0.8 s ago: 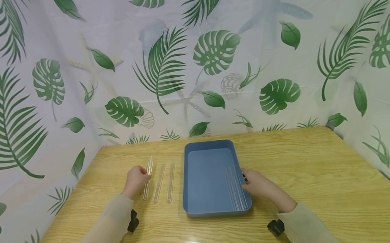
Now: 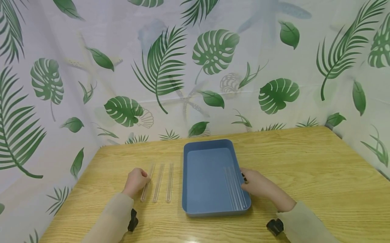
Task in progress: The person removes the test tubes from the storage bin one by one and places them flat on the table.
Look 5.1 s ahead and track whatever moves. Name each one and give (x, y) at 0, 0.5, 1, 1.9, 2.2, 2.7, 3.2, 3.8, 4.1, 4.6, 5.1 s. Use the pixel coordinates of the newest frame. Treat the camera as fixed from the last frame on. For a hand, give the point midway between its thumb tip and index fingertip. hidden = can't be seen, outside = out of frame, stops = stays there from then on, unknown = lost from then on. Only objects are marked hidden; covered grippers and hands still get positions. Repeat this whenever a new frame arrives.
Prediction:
left hand: (158, 174) (158, 174) (157, 175) (156, 175) (156, 175) (155, 174) (164, 168) (190, 165) (203, 165) (217, 172) (227, 179)

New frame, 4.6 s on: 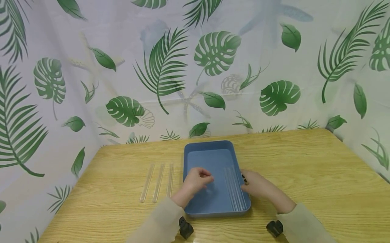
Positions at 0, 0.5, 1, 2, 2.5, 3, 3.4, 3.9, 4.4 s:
clear glass test tube: (230, 190) (230, 190) (230, 190) (231, 189) (231, 188) (229, 186) (226, 184) (227, 181) (221, 174)
left hand: (217, 172) (227, 180) (230, 182) (233, 182) (233, 184) (232, 180) (229, 178) (230, 175) (226, 169)

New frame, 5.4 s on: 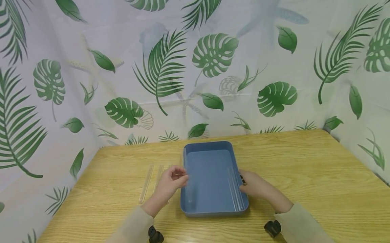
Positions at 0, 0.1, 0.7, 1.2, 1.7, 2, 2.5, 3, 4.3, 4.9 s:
clear glass test tube: (186, 176) (182, 176) (161, 178) (147, 179) (138, 180) (134, 180) (132, 180) (134, 181) stops
left hand: (194, 170) (190, 170) (171, 172) (158, 172) (148, 172) (145, 172) (145, 173) (146, 174) (146, 176) (146, 171)

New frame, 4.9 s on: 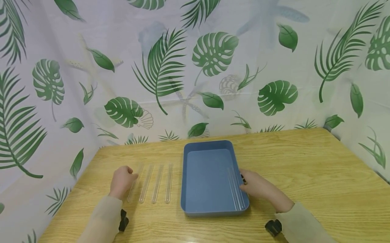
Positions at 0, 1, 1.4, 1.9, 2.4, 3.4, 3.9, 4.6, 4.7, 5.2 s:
clear glass test tube: (233, 189) (233, 189) (233, 189) (233, 189) (233, 189) (233, 189) (234, 188) (233, 186) (232, 186) (226, 178)
left hand: (146, 170) (177, 166) (191, 167) (211, 173) (227, 179) (234, 179) (235, 180) (235, 182) (235, 181) (229, 170)

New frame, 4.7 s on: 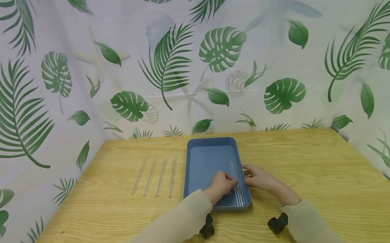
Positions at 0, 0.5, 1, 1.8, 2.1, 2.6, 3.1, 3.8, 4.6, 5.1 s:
clear glass test tube: (236, 183) (230, 175) (224, 176) (207, 178) (194, 178) (166, 176) (149, 176) (129, 175) stops
left hand: (238, 178) (233, 167) (230, 169) (214, 170) (202, 170) (176, 168) (161, 168) (142, 166) (142, 168) (142, 170)

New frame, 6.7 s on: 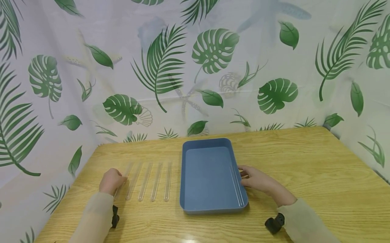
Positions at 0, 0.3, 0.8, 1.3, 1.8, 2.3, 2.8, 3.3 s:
left hand: (135, 175) (134, 172) (145, 164) (166, 159) (183, 159) (201, 163) (224, 167) (233, 174)

